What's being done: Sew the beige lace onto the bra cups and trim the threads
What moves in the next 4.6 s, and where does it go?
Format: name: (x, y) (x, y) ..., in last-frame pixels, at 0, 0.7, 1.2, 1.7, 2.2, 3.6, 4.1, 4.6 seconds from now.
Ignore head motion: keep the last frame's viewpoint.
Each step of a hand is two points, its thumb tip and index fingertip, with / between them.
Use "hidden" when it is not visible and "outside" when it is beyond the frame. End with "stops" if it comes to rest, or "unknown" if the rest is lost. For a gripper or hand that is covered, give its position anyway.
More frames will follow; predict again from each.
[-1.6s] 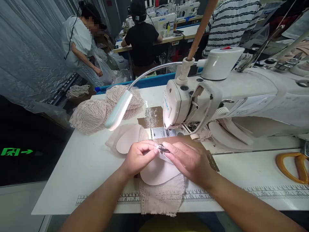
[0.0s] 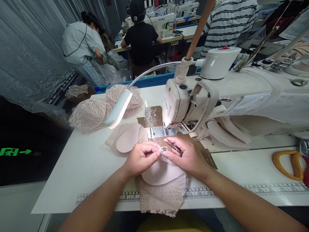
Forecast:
small black thread snips: (174, 147) (175, 147) (174, 147) (174, 146) (173, 147) (172, 140) (173, 143) (172, 144)
left hand: (161, 152)/(164, 157) (161, 154)/(159, 156) (161, 150)/(156, 150) (160, 146)/(154, 153) (160, 147)/(159, 150) (159, 144)/(154, 145) (161, 154)/(156, 153) (162, 152)/(158, 158)
right hand: (165, 151)/(168, 147) (168, 146)/(174, 154) (166, 148)/(167, 152) (166, 148)/(167, 151) (167, 149)/(167, 153) (169, 145)/(166, 150) (165, 150)/(168, 153) (165, 148)/(169, 154)

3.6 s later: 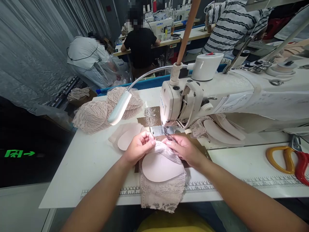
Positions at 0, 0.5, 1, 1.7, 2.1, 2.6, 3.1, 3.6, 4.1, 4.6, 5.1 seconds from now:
pale pink bra cup with beige lace: (162, 173) (163, 173) (162, 174) (159, 171) (158, 168) (158, 168) (158, 168) (158, 168) (158, 168) (159, 168) (161, 170)
small black thread snips: (170, 137) (170, 140) (170, 141) (172, 143) (163, 145) (163, 144) (163, 145) (163, 144) (163, 144) (162, 143) (172, 144)
left hand: (157, 141)/(153, 142) (159, 151)/(155, 149) (161, 149)/(157, 154) (160, 148)/(159, 153) (157, 144)/(158, 148) (157, 144)/(158, 148) (157, 144)/(157, 147) (158, 145)/(159, 148) (158, 144)/(159, 146) (159, 146)/(162, 147) (161, 148)/(163, 150)
right hand: (167, 142)/(165, 147) (163, 147)/(166, 149) (163, 145)/(167, 150) (166, 142)/(169, 147) (168, 149)/(162, 140) (168, 147)/(163, 139) (168, 147)/(163, 140) (168, 146)/(163, 138) (168, 147)/(163, 139) (167, 146)/(162, 138) (166, 145)/(164, 140)

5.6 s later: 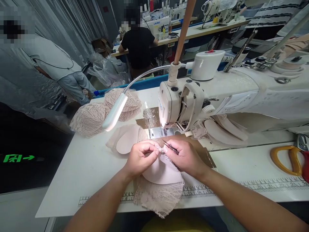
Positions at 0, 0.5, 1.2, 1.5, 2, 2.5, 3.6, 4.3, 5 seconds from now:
pale pink bra cup with beige lace: (161, 177) (161, 175) (159, 173) (159, 173) (159, 173) (160, 174) (161, 172) (165, 164) (168, 164)
small black thread snips: (171, 148) (174, 145) (162, 146) (161, 147) (161, 148) (172, 144) (184, 136) (205, 144) (205, 144)
left hand: (160, 152)/(160, 155) (158, 148)/(156, 153) (156, 147)/(156, 152) (157, 147)/(157, 152) (158, 148)/(158, 153) (159, 150)/(160, 154) (155, 146)/(153, 137) (158, 139)/(161, 136) (165, 147)/(168, 142)
right hand: (166, 148)/(178, 154) (167, 147)/(164, 141) (168, 149)/(161, 141) (169, 149)/(161, 142) (170, 148)/(160, 143) (165, 150)/(164, 142) (179, 148)/(180, 144) (172, 145)/(171, 146) (175, 142)/(172, 143)

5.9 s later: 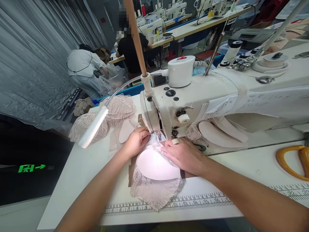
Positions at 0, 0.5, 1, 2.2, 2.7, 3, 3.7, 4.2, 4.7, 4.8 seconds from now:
pale pink bra cup with beige lace: (156, 171) (158, 172) (159, 172) (152, 163) (150, 163) stops
left hand: (148, 136)/(151, 139) (157, 150)/(162, 146) (160, 157)/(162, 149) (153, 151)/(159, 145) (157, 149)/(157, 153) (156, 149)/(156, 153) (157, 150)/(159, 149) (156, 148)/(158, 150) (157, 149)/(157, 153) (157, 149)/(157, 153)
right hand: (167, 151)/(166, 153) (168, 151)/(168, 151) (168, 150)/(166, 149) (169, 144)/(170, 147) (167, 148)/(168, 154) (165, 144)/(170, 150) (169, 144)/(170, 150) (169, 144)/(169, 150) stops

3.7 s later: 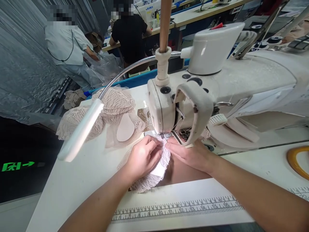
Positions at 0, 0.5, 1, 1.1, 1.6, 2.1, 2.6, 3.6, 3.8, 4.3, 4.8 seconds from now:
pale pink bra cup with beige lace: (152, 166) (152, 165) (152, 166) (151, 165) (151, 165) (150, 164) (149, 163) (149, 162) (149, 162) (148, 159) (148, 159)
left hand: (160, 150)/(162, 149) (159, 149)/(162, 151) (161, 150)/(160, 154) (161, 150)/(160, 154) (161, 150)/(160, 153) (159, 147)/(157, 151) (159, 145)/(157, 149) (164, 160)/(166, 151) (163, 159)/(166, 149) (161, 154)/(164, 147) (161, 156)/(167, 148)
right hand: (173, 144)/(174, 151) (173, 144)/(173, 150) (172, 145)/(172, 149) (172, 145)/(171, 149) (172, 143)/(170, 148) (171, 142)/(169, 147) (171, 141)/(169, 144) (175, 147)/(167, 147) (174, 146)/(167, 148) (174, 143)/(165, 143) (174, 145)/(169, 149)

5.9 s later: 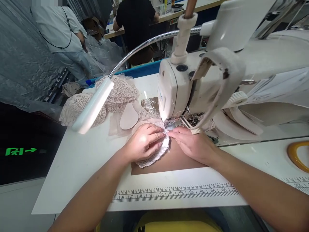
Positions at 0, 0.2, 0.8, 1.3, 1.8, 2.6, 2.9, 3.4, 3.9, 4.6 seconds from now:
pale pink bra cup with beige lace: (151, 142) (151, 142) (151, 143) (152, 144) (152, 145) (152, 141) (151, 139) (148, 143) (159, 178) (167, 181)
small black thread snips: (212, 139) (212, 139) (212, 139) (212, 139) (212, 139) (212, 139) (212, 139) hidden hidden (176, 143)
left hand: (161, 144)/(168, 137) (162, 151)/(167, 137) (159, 142)/(164, 135) (160, 143)/(166, 136) (161, 143)/(166, 133) (159, 140)/(166, 133) (159, 138)/(165, 130) (158, 143)/(159, 132) (145, 156)/(145, 143) (163, 150)/(166, 147)
right hand: (179, 137)/(168, 138) (176, 144)/(166, 145) (176, 148)/(168, 150) (177, 138)/(170, 140) (178, 138)/(170, 139) (177, 137)/(169, 137) (178, 135)/(168, 134) (190, 135)/(185, 134) (194, 135)/(189, 137) (169, 149)/(175, 151)

